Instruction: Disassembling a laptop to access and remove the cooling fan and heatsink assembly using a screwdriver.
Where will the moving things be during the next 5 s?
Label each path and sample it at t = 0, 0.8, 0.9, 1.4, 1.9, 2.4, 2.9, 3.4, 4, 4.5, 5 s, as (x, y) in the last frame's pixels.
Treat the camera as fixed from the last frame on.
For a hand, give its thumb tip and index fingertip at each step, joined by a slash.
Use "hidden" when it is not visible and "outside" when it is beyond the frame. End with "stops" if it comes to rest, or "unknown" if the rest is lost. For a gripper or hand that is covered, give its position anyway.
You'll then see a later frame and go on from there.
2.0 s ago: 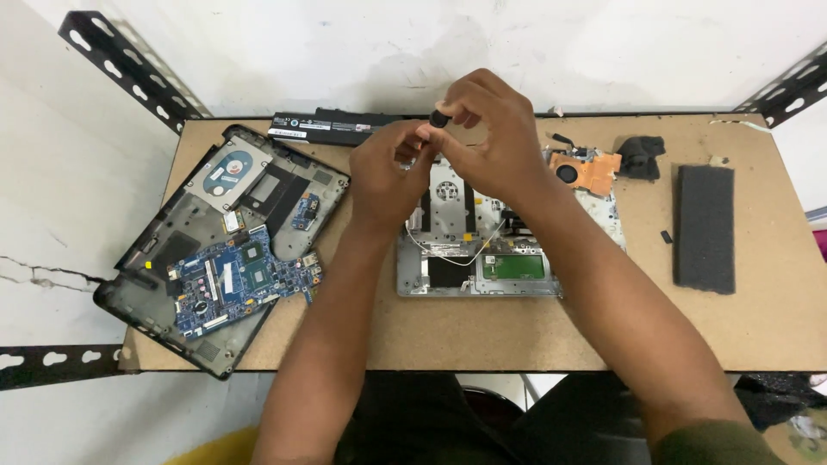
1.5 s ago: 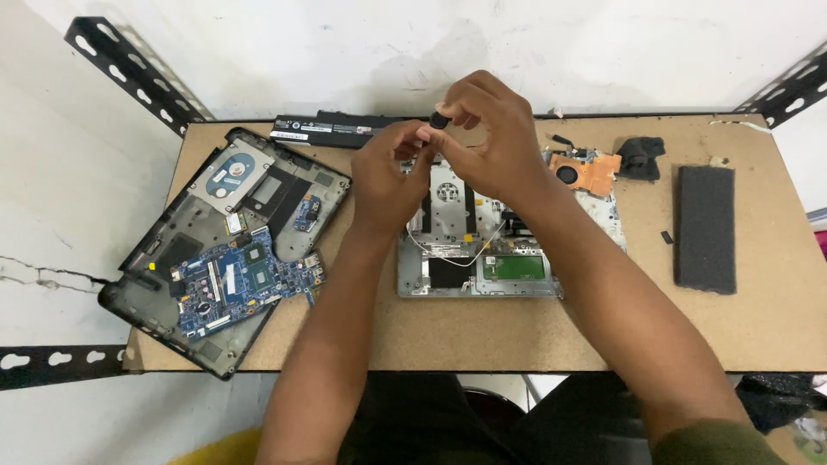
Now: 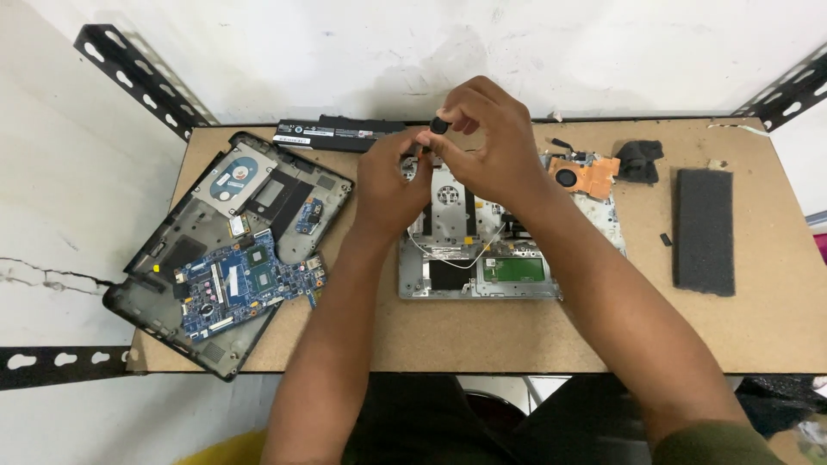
orange and black screwdriver: (435, 130) (433, 132) (433, 132) (429, 137) (430, 134) (430, 135) (430, 137) (435, 128) (452, 113) (459, 105) (472, 97)
left hand: (427, 152)/(439, 130) (434, 146)/(434, 136) (434, 148)/(431, 138) (433, 154)/(428, 146) (431, 159)/(432, 150) (430, 160)/(431, 151) (435, 156)/(430, 151) (438, 147)/(426, 136) (414, 154)/(422, 141) (412, 146)/(412, 137) (340, 183)/(353, 168)
right hand: (420, 131)/(441, 124) (420, 134)/(442, 127) (420, 135)/(441, 127) (418, 139)/(437, 131) (420, 136)/(432, 122) (421, 136)/(431, 120) (428, 132)/(437, 114) (434, 116)/(449, 100) (466, 91)/(482, 79) (478, 77)/(500, 70) (500, 61)/(521, 57)

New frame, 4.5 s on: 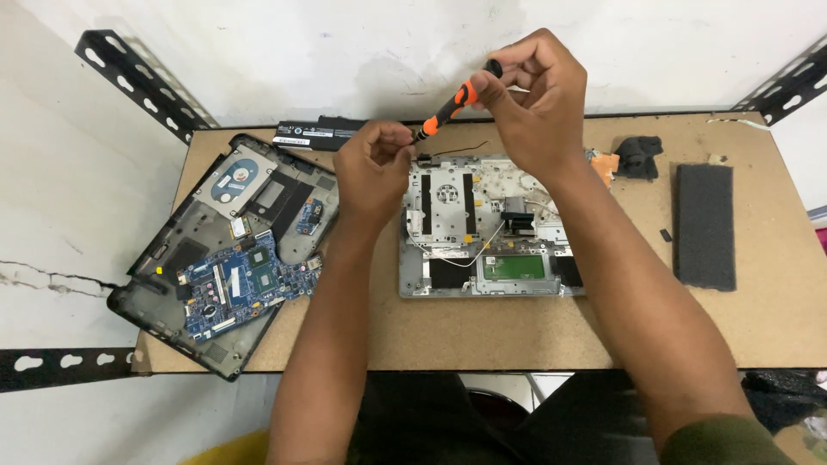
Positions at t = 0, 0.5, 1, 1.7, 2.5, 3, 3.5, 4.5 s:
orange and black screwdriver: (455, 103) (470, 94) (478, 96) (469, 106) (469, 106) (473, 98) (473, 106) (661, 219)
left hand: (409, 145)/(409, 137) (339, 183)/(351, 168) (292, 231)/(300, 228) (271, 246)/(284, 230) (719, 445)/(711, 420) outside/(628, 456) (525, 173)/(527, 179) (438, 164)/(436, 157)
right hand: (473, 75)/(495, 68) (494, 59)/(515, 55) (485, 65)/(506, 58) (476, 75)/(497, 66) (479, 66)/(498, 63) (482, 57)/(499, 53) (476, 74)/(497, 70) (616, 121)/(632, 128)

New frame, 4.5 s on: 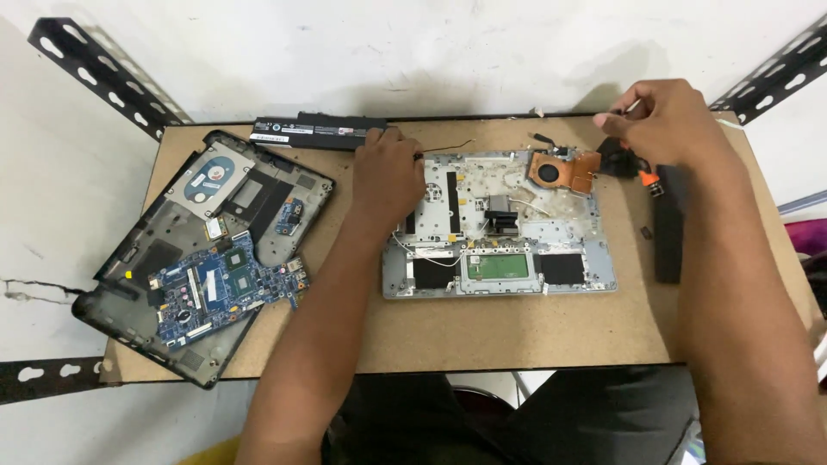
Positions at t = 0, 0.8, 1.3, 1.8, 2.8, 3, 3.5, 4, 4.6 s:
copper heatsink with cooling fan: (565, 172) (565, 172) (572, 168) (575, 163) (668, 138) stops
right hand: (597, 117)/(612, 124) (606, 176)/(622, 171) (577, 173)/(579, 145) (562, 188)/(561, 158) (665, 153)/(662, 130) (674, 147)/(661, 130) (561, 160)/(552, 145) (550, 163)/(546, 149) (556, 151)/(549, 134)

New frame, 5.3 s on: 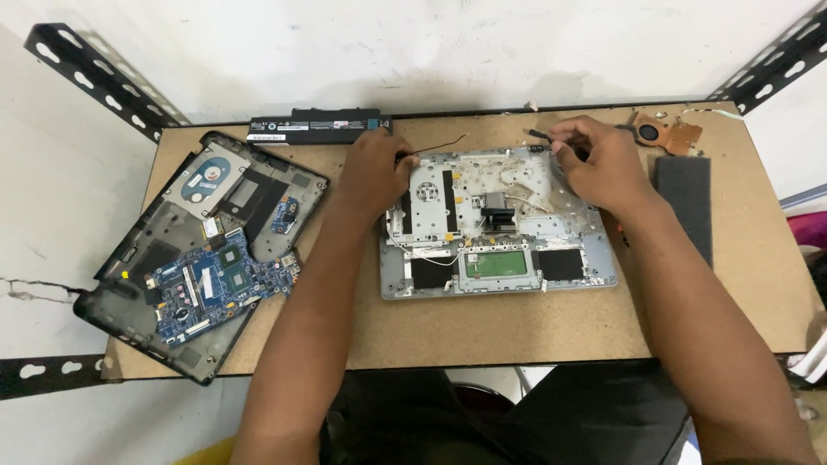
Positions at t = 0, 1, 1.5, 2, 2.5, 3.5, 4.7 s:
left hand: (410, 158)/(410, 153) (422, 157)/(415, 160) (422, 159)/(413, 156) (417, 166)/(412, 156) (420, 164)/(415, 158) (420, 165)/(420, 161) (417, 176)/(414, 174)

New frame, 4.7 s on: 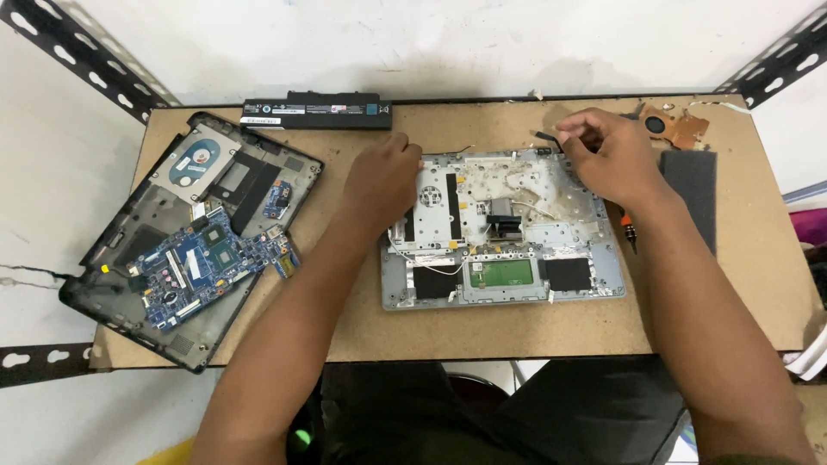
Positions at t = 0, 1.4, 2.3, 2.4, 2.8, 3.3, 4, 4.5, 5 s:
left hand: (417, 164)/(414, 162) (401, 177)/(394, 160) (388, 181)/(384, 155) (387, 181)/(385, 156) (387, 176)/(386, 158) (396, 181)/(388, 162) (390, 175)/(384, 156) (390, 172)/(385, 153) (396, 182)/(386, 166)
right hand: (569, 134)/(559, 124) (418, 173)/(416, 159) (419, 185)/(412, 176) (418, 184)/(412, 175) (416, 180)/(414, 175) (414, 171)/(408, 160) (426, 187)/(407, 166) (426, 198)/(401, 163) (414, 172)/(400, 159)

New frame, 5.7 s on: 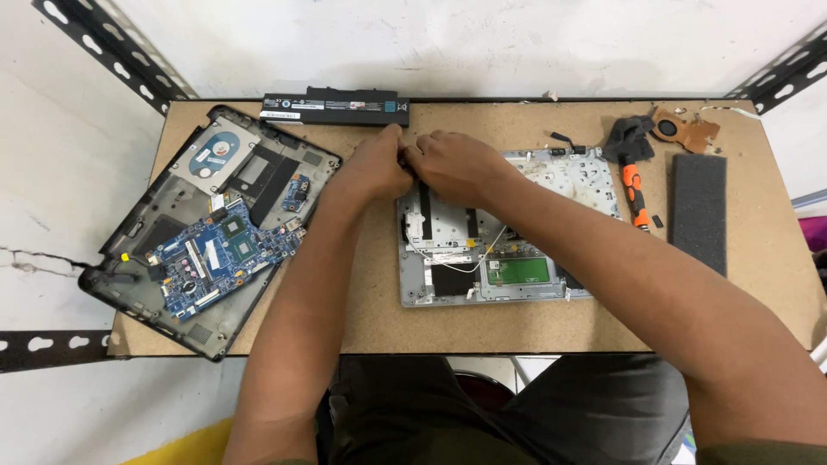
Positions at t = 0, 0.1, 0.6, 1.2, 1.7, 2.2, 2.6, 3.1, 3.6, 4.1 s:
right hand: (435, 179)/(426, 162) (439, 183)/(427, 163) (441, 182)/(422, 159) (435, 167)/(423, 154) (442, 186)/(422, 163) (446, 182)/(422, 161) (443, 174)/(421, 157) (428, 170)/(420, 154) (428, 167)/(425, 149) (423, 157)/(416, 145)

